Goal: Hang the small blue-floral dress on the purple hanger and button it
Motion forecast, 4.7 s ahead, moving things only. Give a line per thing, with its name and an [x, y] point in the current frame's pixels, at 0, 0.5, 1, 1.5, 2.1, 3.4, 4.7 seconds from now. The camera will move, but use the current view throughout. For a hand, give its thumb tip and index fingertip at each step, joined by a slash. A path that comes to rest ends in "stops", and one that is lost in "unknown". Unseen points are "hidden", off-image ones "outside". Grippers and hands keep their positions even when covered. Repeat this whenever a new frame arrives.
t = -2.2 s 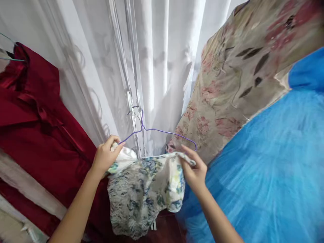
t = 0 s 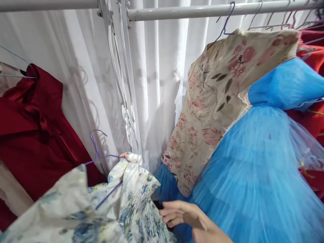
small white dress with blue flowers: hidden hidden [122, 186] [126, 181] [130, 193] [149, 218] [125, 183]
right hand: [195, 238]/[166, 210] [191, 232]/[173, 224] [127, 188]/[130, 190] [126, 190]/[128, 197] [128, 151]/[130, 155] [152, 205]/[152, 196] [144, 150]/[144, 154]

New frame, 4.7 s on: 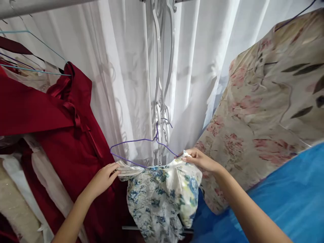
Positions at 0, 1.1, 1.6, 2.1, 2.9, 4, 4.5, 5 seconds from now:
small white dress with blue flowers: [159, 196] [164, 195] [169, 205] [167, 199] [161, 192] [146, 227] [161, 212] [155, 199]
purple wire hanger: [152, 151] [157, 151] [160, 155] [158, 154] [157, 150] [168, 187] [171, 171] [174, 156]
left hand: [120, 171]/[123, 171] [122, 161]/[125, 154] [121, 170]/[121, 158] [118, 174]/[117, 158] [134, 141]/[139, 131] unknown

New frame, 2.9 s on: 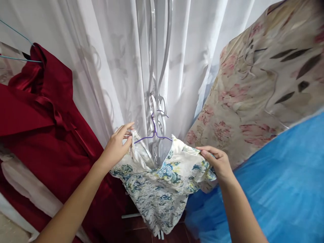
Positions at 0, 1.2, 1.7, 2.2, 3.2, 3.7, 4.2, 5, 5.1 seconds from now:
small white dress with blue flowers: [161, 186] [149, 221] [162, 204] [154, 190] [169, 183] [171, 187] [168, 187] [184, 206] [189, 223]
purple wire hanger: [154, 144] [169, 181] [172, 166] [175, 149] stops
right hand: [200, 152]/[197, 150] [205, 188]/[191, 182] [223, 170]/[206, 168] [188, 183]/[187, 188] [174, 202]/[177, 209] [174, 150]/[175, 158] [175, 157]/[177, 165] [182, 192]/[182, 197] [180, 204]/[177, 198]

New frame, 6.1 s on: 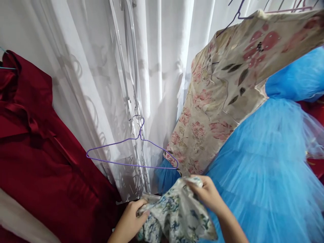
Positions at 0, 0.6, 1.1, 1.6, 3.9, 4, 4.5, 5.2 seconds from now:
small white dress with blue flowers: [175, 216] [143, 185] [145, 178] [144, 183] [134, 196] [134, 196] [142, 180] [145, 181]
purple wire hanger: [138, 152] [138, 152] [142, 143] [141, 146] [135, 148] stops
left hand: [149, 213]/[151, 210] [103, 177]/[104, 176] [99, 155]/[105, 151] [113, 143]/[113, 134] unknown
right hand: [185, 178]/[191, 190] [163, 145]/[158, 143] [165, 141]/[164, 145] [168, 146]/[161, 148] [147, 190]/[153, 198] [148, 193]/[152, 202] [148, 198]/[148, 210] [145, 161]/[144, 170]

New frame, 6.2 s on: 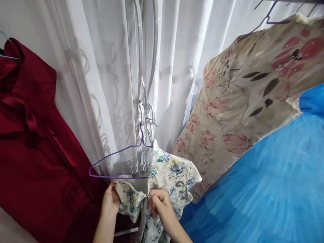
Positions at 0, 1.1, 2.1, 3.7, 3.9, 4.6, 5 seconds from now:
small white dress with blue flowers: [159, 192] [187, 214] [145, 199] [160, 241] outside [154, 222] [147, 207]
purple wire hanger: [139, 161] [139, 161] [139, 161] [122, 193] [156, 218] hidden hidden
left hand: [113, 175]/[115, 180] [161, 219]/[159, 225] [93, 176]/[96, 173] [109, 181]/[110, 188] unknown
right hand: [149, 196]/[153, 211] [185, 154]/[182, 156] [165, 160]/[164, 164] unknown

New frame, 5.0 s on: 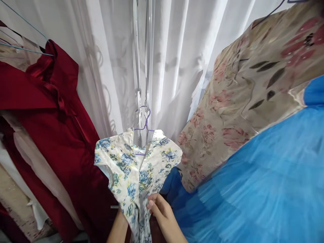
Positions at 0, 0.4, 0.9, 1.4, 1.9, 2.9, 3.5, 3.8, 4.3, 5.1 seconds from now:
small white dress with blue flowers: [138, 175] [139, 171] [136, 171] [142, 168] [146, 176] [146, 184] [165, 221] [170, 194] [148, 182] [135, 169]
right hand: [152, 200]/[149, 202] [143, 178]/[149, 185] [140, 178]/[143, 186] [143, 176]/[144, 184] [147, 144]/[147, 149] [143, 175]/[145, 180] [161, 197]/[165, 203] [179, 151]/[181, 152] [166, 142]/[158, 133] [171, 146]/[175, 157]

